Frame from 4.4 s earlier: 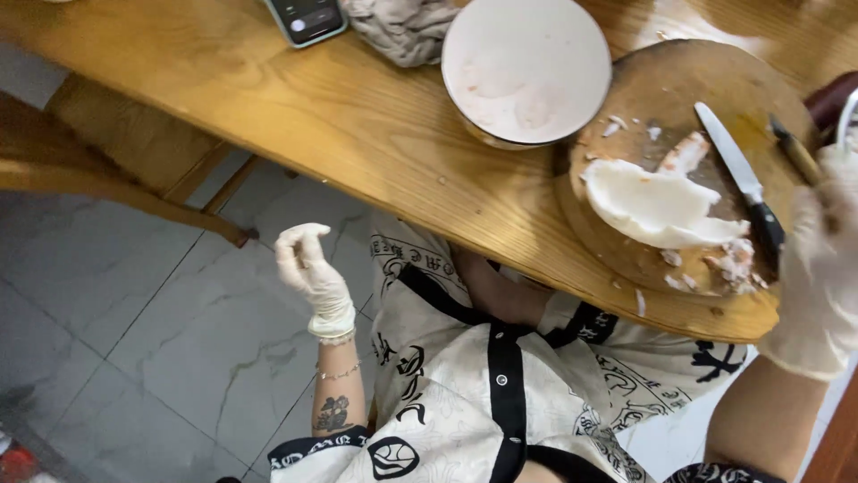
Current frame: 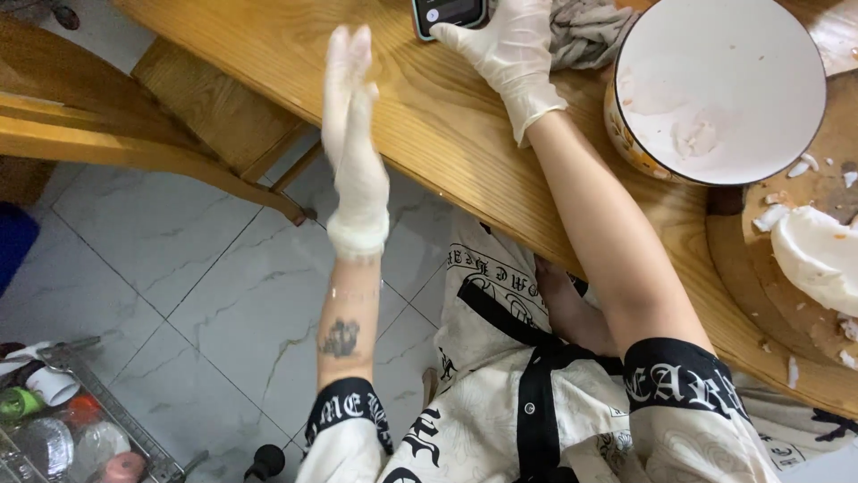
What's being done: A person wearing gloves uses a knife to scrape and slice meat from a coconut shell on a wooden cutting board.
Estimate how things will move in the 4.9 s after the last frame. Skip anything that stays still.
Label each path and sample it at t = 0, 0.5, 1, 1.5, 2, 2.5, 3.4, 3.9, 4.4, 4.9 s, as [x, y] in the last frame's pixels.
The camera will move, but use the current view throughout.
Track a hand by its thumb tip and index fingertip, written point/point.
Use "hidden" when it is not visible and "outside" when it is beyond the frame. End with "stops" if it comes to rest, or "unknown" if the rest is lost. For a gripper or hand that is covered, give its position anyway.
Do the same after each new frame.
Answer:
smartphone in light teal case: hidden [443, 5] [435, 19] [425, 36] [433, 53] [464, 71] [424, 42] [430, 0] outside outside
crumpled gray cloth: [587, 32] [587, 32] [577, 18] [564, 30] stops

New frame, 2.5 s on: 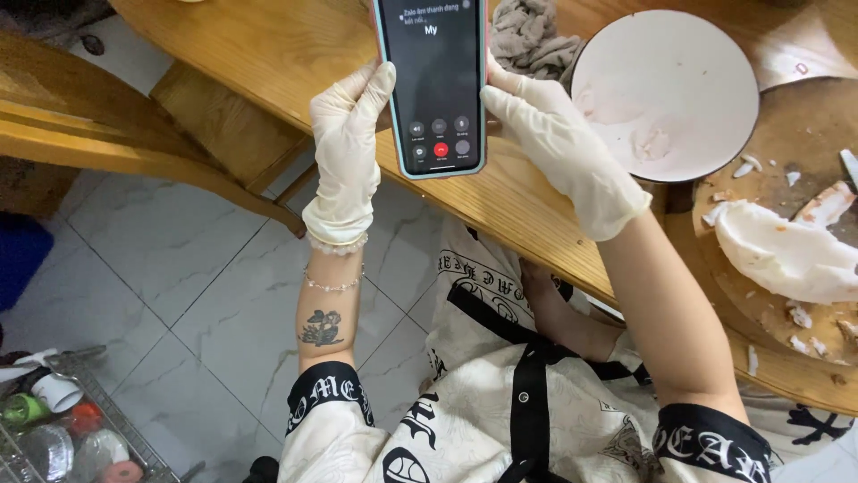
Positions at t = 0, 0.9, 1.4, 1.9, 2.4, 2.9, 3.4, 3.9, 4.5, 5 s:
smartphone in light teal case: [434, 78] [407, 57] [413, 23] [409, 9] [408, 9] [422, 7] stops
large white coconut piece: [788, 255] [788, 255] [788, 255] [788, 255] [788, 255] [788, 255] [788, 255] [788, 255] [786, 268] [713, 226]
black-handled kitchen knife: [850, 166] [850, 166] [850, 166] [850, 166] [850, 166] [850, 166] [850, 166] [850, 166] outside outside
left hand: [391, 68]/[392, 50] [370, 49]/[369, 29] [384, 15]/outside [380, 4]/outside outside [400, 76]/[362, 22] [573, 246]/[575, 212] [743, 315]/[785, 282] [778, 305]/[785, 292] [727, 253]/[720, 226]
right hand: [478, 83]/[453, 50] [414, 76]/[439, 4] [436, 14]/outside outside [415, 39]/outside [374, 227]/[369, 136] [810, 458]/[784, 387] outside outside outside

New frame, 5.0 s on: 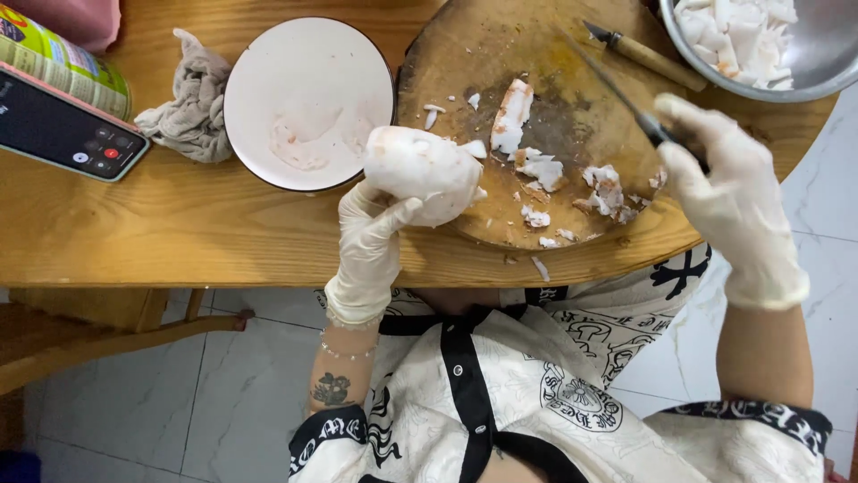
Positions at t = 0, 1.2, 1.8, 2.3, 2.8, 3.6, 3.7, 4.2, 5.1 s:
large white coconut piece: [424, 174] [449, 219] [448, 234] [445, 236] [446, 237] [440, 238] [440, 238] [439, 238] [434, 231]
black-handled kitchen knife: [639, 115] [568, 252] [536, 250] [534, 244] [545, 222] [545, 227] [559, 205] [573, 179] [634, 263]
left hand: [418, 202]/[406, 180] [433, 245]/[423, 229] [434, 262]/[416, 245] [429, 268]/[412, 254] [428, 269]/[412, 256] [422, 273]/[407, 256] [422, 273]/[407, 257] [421, 273]/[407, 257] [423, 261]/[401, 237]
right hand: [665, 160]/[662, 104] [585, 292]/[591, 251] [577, 285]/[555, 245] [582, 277]/[556, 242] [596, 259]/[570, 219] [590, 257]/[572, 221] [601, 246]/[587, 208] [609, 220]/[605, 181] [662, 302]/[675, 276]

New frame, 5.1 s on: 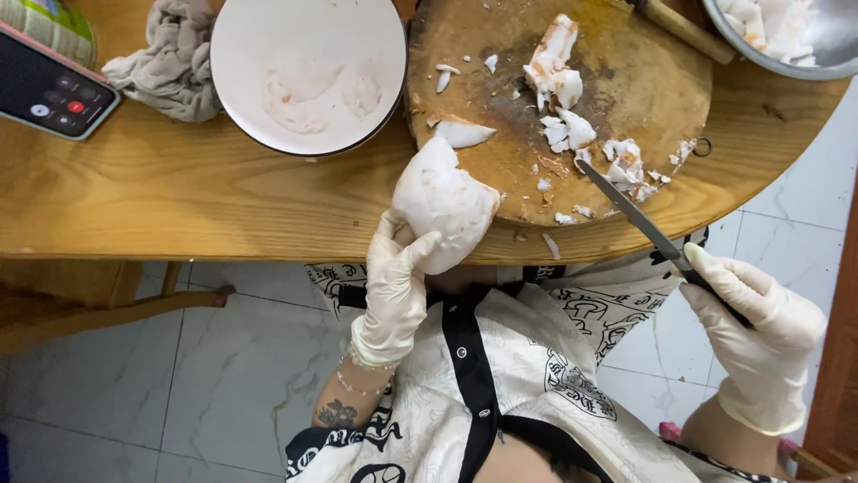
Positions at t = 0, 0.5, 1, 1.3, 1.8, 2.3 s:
large white coconut piece: [444, 205] [500, 113] [541, 151] [547, 154] [517, 139] [536, 147]
black-handled kitchen knife: [660, 241] [691, 236] [613, 226] [608, 231] [598, 224] [556, 205]
left hand: [435, 236]/[410, 210] [505, 170]/[510, 146] [484, 171]/[492, 159] [507, 119]/[513, 97] [473, 126]/[475, 125] [487, 148]/[489, 119]
right hand: [682, 282]/[700, 255] [686, 277]/[722, 245] [630, 287]/[649, 239] [626, 292]/[646, 246] [615, 280]/[638, 240] [583, 266]/[586, 222]

